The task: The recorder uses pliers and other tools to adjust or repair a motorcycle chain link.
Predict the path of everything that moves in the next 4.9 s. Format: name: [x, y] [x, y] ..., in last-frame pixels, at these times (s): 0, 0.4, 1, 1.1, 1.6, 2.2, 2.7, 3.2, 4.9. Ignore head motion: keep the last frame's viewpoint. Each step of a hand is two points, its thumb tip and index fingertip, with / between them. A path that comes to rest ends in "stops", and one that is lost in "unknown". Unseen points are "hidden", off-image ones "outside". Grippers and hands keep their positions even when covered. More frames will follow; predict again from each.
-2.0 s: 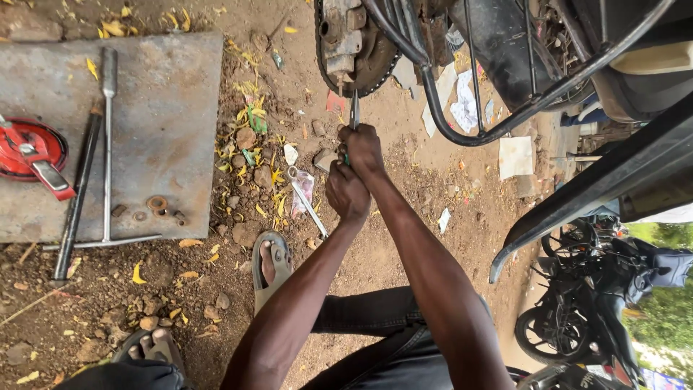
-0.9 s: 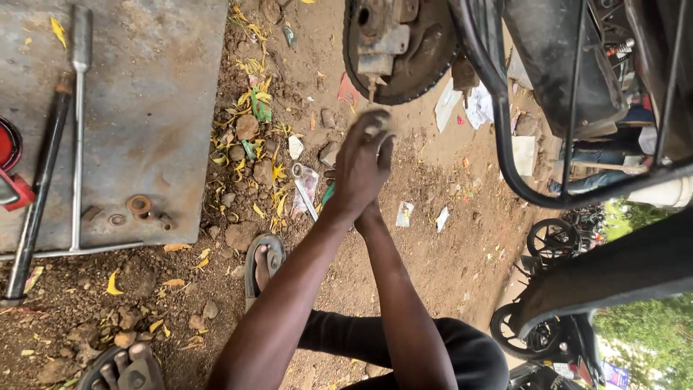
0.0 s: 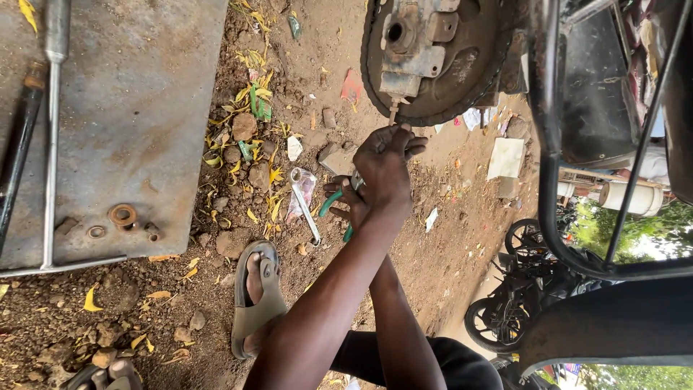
green-handled needle-nose pliers: [351, 195] [378, 200] [401, 194] [402, 192] [399, 176] [400, 170] [400, 170] [416, 154] hidden
left hand: [405, 130]/[406, 127] [357, 142]/[352, 137] [371, 160]/[375, 159] [373, 160]/[377, 161] [377, 161]/[387, 167] [384, 163]/[391, 165] [384, 165]/[393, 165] [431, 153]/[429, 147] outside
right hand: [366, 191]/[354, 181] [372, 199]/[366, 196] [389, 189]/[377, 182] [391, 181]/[379, 177] [389, 167]/[381, 165] [389, 163]/[376, 168] [389, 162]/[377, 168] [419, 136]/[413, 127] unknown

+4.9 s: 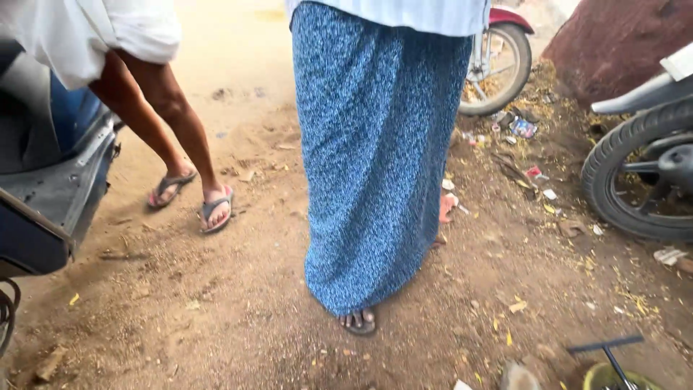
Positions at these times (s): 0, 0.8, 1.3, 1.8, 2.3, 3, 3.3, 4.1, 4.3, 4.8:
green-handled needle-nose pliers: hidden [405, 364] outside outside outside outside outside outside outside outside
left hand: outside [416, 358]/[422, 350] outside outside outside outside outside outside outside outside
right hand: [465, 342]/[469, 340] [386, 351]/[392, 349] outside outside outside outside outside outside outside outside

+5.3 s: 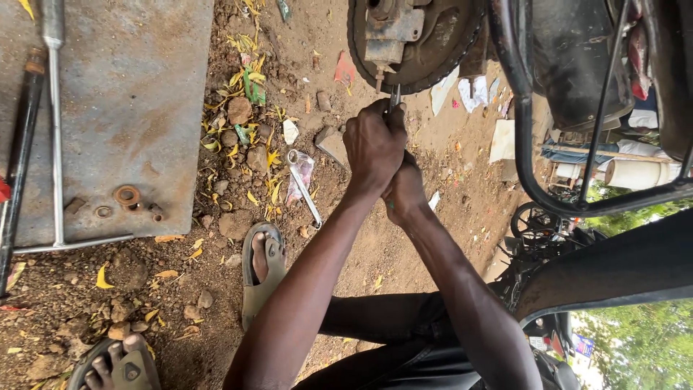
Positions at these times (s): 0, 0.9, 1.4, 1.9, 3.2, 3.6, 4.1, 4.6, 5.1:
green-handled needle-nose pliers: [394, 125] [392, 128] [395, 123] [393, 121] [381, 177] [358, 188] [356, 186] [355, 178] [363, 186]
left hand: [399, 109]/[394, 121] [395, 110]/[392, 120] [396, 105]/[392, 111] [395, 107]/[391, 113] [374, 121]/[368, 95] [382, 110]/[379, 88] [371, 107]/[369, 104] [391, 101]/[395, 96] [395, 96]/[407, 104]
right hand: [387, 165]/[378, 151] [386, 158]/[376, 155] [387, 145]/[378, 153] [387, 143]/[375, 147] [369, 180]/[361, 179] [364, 178]/[351, 185] [368, 186]/[358, 188] [355, 189]/[345, 186] [368, 221]/[364, 203]

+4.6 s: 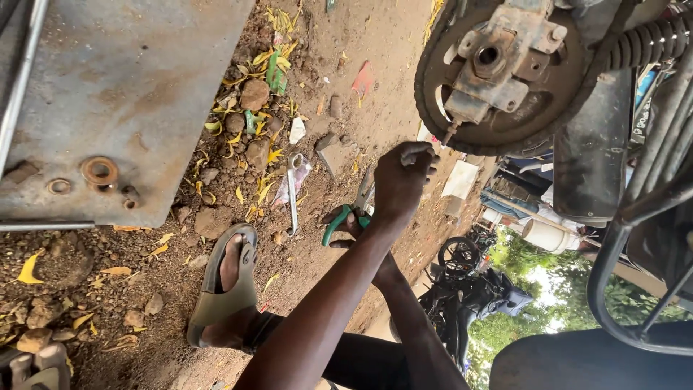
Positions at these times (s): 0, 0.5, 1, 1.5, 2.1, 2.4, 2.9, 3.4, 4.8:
green-handled needle-nose pliers: [357, 210] [354, 214] [347, 217] [342, 217] [355, 230] [451, 205] [522, 184] [504, 169] [468, 187]
motorcycle drive chain: [468, 148] [468, 148] [468, 148] [468, 148] [468, 148] [468, 148] [467, 175] [457, 160] [449, 159]
rusty rear sprocket: [502, 68] [502, 68] [502, 68] [502, 68] [502, 68] [502, 68] [490, 94] [482, 84] [479, 92]
left hand: [428, 153]/[432, 147] [435, 150]/[441, 159] [438, 148]/[440, 161] [418, 171]/[424, 176] [420, 164]/[417, 149] [412, 171]/[405, 155] [406, 178]/[404, 164] [411, 178]/[406, 163] [412, 182]/[410, 168]
right hand: [355, 222]/[342, 214] [350, 252]/[349, 232] [341, 226]/[324, 223] [334, 223]/[322, 216] [363, 215]/[352, 206] [440, 197]/[447, 193] [529, 166]/[530, 163] [504, 142]/[515, 141] [459, 161]/[471, 163]

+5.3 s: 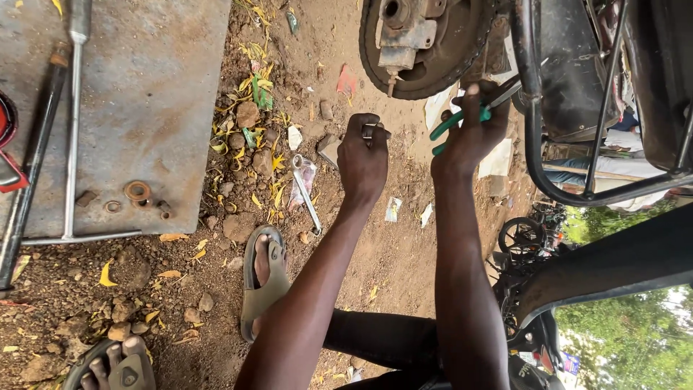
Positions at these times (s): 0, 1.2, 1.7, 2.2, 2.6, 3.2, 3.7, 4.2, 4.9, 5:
green-handled needle-nose pliers: [476, 110] [420, 128] [471, 101] [482, 78] [484, 82] [450, 104] [487, 80] [482, 71] [480, 74] [478, 76]
rusty rear sprocket: [422, 28] [412, 29] [419, 36] [422, 33] [428, 37] [423, 34] [417, 32] [416, 36] [416, 43] [416, 43]
right hand: [473, 87]/[480, 86] [412, 109]/[413, 108] [467, 79]/[466, 78] [491, 51]/[485, 49] [487, 54]/[479, 49] [452, 83]/[448, 84] [497, 51]/[484, 49] [481, 42]/[475, 45] stops

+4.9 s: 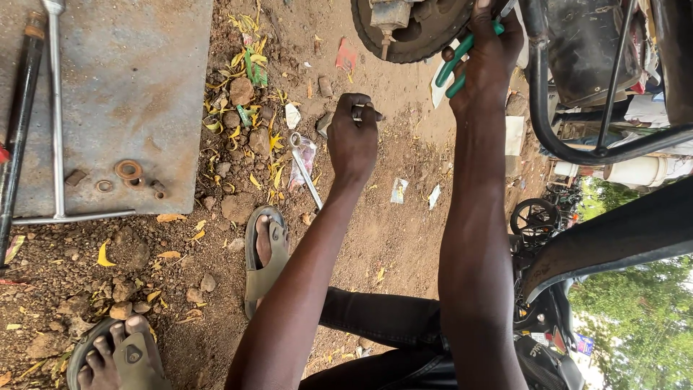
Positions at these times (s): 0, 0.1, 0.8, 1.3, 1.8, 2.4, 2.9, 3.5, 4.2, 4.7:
green-handled needle-nose pliers: [483, 35] [482, 37] [474, 59] [483, 31] [439, 79] [484, 27] [482, 33] [435, 85] [470, 52] [433, 87]
rusty rear sprocket: [414, 7] [414, 7] outside stops
right hand: outside/[479, 5] [484, 1]/[481, 4] [476, 30]/[478, 28] outside [433, 52]/[436, 49] outside [472, 5]/outside [420, 69]/[429, 56] [456, 21]/[468, 12] [421, 62]/[432, 56]

